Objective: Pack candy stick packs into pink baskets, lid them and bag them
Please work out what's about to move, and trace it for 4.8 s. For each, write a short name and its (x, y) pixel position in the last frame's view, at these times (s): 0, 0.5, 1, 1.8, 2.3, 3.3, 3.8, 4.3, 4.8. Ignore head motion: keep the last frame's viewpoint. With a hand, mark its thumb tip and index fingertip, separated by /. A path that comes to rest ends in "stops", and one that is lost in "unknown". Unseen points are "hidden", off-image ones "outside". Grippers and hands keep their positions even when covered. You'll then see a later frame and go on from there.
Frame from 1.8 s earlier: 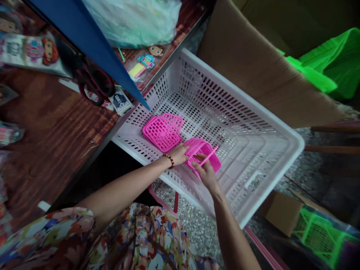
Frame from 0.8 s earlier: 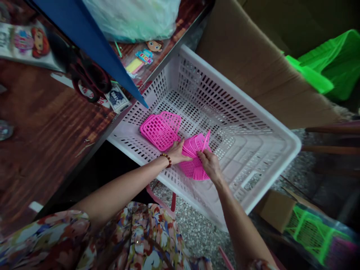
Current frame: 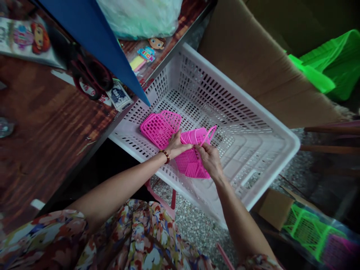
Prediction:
pink basket with handles: (200, 151) (193, 146) (196, 144) (221, 150) outside outside outside hidden outside
stack of nested pink baskets: (188, 155) (182, 151) (182, 151) (189, 157) hidden hidden hidden hidden hidden
left hand: (193, 146)/(182, 130) (186, 141)/(176, 129) (183, 140)/(173, 129) (180, 138)/(177, 129) (1, 234)/(49, 209) outside outside outside outside
right hand: (196, 145)/(196, 152) (196, 158)/(197, 158) (208, 154)/(204, 152) (238, 162)/(235, 157) outside outside outside unknown

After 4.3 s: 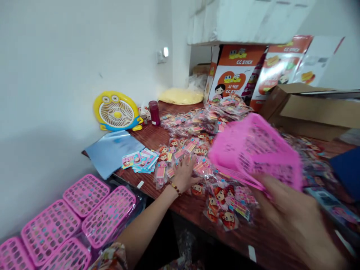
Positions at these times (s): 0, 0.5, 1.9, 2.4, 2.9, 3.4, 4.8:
pink basket with handles: (256, 154) (161, 130) stops
stack of blue and pink label cards: (141, 160) (142, 161) (142, 152) (149, 154) stops
left hand: (200, 176)/(194, 157) (149, 168)/(144, 157) (154, 158)/(151, 151) (200, 172)/(189, 160) (205, 198)/(198, 183) (204, 198)/(197, 183) (210, 202)/(205, 184)
right hand: (255, 191)/(246, 181) (165, 135)/(164, 136) (210, 190)/(205, 178) (229, 204)/(226, 187) (317, 267)/(309, 250) (317, 262)/(310, 247) (306, 256)/(299, 241)

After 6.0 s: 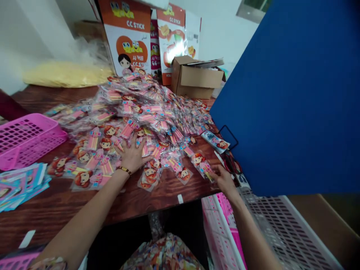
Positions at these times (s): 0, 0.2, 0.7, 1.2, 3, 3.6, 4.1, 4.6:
candy stick pack: (203, 166) (181, 167) (195, 168) (167, 174) hidden hidden hidden hidden
bunch of candy stick packs: (151, 175) (151, 175) (158, 171) (159, 175) (155, 178) (155, 178) (156, 180) (157, 184)
candy stick pack: hidden hidden hidden hidden (193, 167) (185, 174) (175, 164) (168, 164)
left hand: (153, 155)/(145, 137) (149, 160)/(143, 142) (157, 179)/(154, 173) (154, 189)/(156, 182) (157, 206)/(162, 195) (156, 204)/(161, 195) (158, 202)/(162, 193) (154, 198)/(156, 186)
right hand: (207, 172)/(208, 169) (185, 173)/(186, 166) (196, 175)/(197, 172) (165, 180)/(172, 175) (195, 177)/(197, 175) (194, 176)/(185, 171) (182, 173)/(178, 164) (179, 167)/(172, 157)

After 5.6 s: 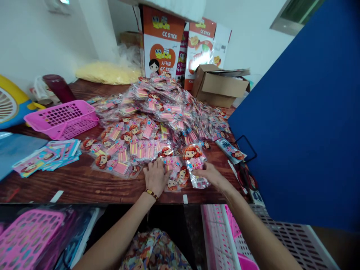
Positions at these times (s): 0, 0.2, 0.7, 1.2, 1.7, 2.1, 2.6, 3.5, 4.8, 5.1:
bunch of candy stick packs: (175, 174) (174, 174) (170, 169) (153, 164) (150, 184) (153, 185) (153, 184) (154, 183) (155, 182) (160, 181)
candy stick pack: (196, 165) (176, 164) hidden hidden hidden hidden hidden hidden hidden hidden
small bunch of candy stick packs: hidden hidden hidden hidden hidden hidden hidden hidden (193, 160) (182, 170)
left hand: (170, 167)/(163, 163) (163, 168)/(159, 164) (158, 170)/(160, 169) (136, 177)/(135, 169) (141, 185)/(150, 172) (147, 188)/(149, 182) (149, 186)/(149, 183) (148, 185)/(149, 181) (148, 185)/(149, 183) (154, 185)/(157, 176)
right hand: (191, 171)/(191, 166) (172, 169)/(172, 168) unknown

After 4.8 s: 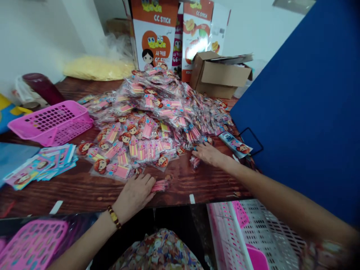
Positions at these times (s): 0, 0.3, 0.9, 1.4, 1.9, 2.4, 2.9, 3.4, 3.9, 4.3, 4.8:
bunch of candy stick packs: (159, 185) (164, 184) (207, 194) (168, 189) (167, 185) (166, 182) (165, 182) (168, 189) (164, 176) (167, 177) (172, 181)
small bunch of candy stick packs: (196, 158) (185, 169) (211, 157) (189, 171) (188, 173) (192, 168) (197, 175) (195, 173) (193, 173) (184, 177) hidden
left hand: (152, 190)/(152, 187) (158, 188)/(160, 178) (203, 199)/(201, 187) (159, 194)/(161, 189) (161, 189)/(163, 179) (161, 186)/(161, 178) (160, 186)/(160, 178) (161, 194)/(163, 187) (165, 180)/(160, 174) (171, 173)/(165, 169) (181, 180)/(170, 170)
right hand: (198, 155)/(194, 157) (193, 169)/(189, 165) (207, 161)/(205, 156) (182, 162)/(178, 163) (178, 163)/(177, 163) (196, 165)/(190, 164) (199, 168)/(195, 168) (193, 174)/(201, 167) (190, 179)/(196, 169) (180, 182)/(186, 171) (172, 196)/(173, 172)

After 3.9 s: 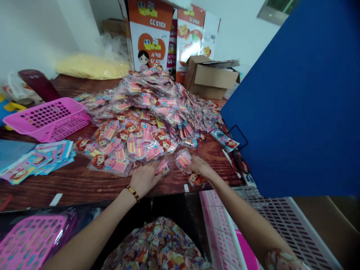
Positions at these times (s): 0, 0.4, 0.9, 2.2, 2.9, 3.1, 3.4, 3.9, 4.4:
bunch of candy stick packs: (161, 168) (164, 169) (169, 171) (161, 184) (161, 186) stops
small bunch of candy stick packs: (188, 166) (180, 169) hidden hidden hidden hidden hidden hidden hidden
small bunch of candy stick packs: hidden hidden hidden hidden (159, 155) (166, 157) (170, 157) (167, 163) (190, 158)
left hand: (163, 171)/(158, 166) (168, 165)/(162, 162) (177, 170)/(166, 163) (152, 192)/(158, 178) stops
right hand: (185, 171)/(190, 162) (176, 173)/(181, 163) (169, 183)/(170, 164) (155, 155)/(152, 146) (151, 141)/(146, 142) (162, 145)/(162, 144) (182, 157)/(180, 155) (168, 166)/(166, 160) (191, 163)/(188, 160)

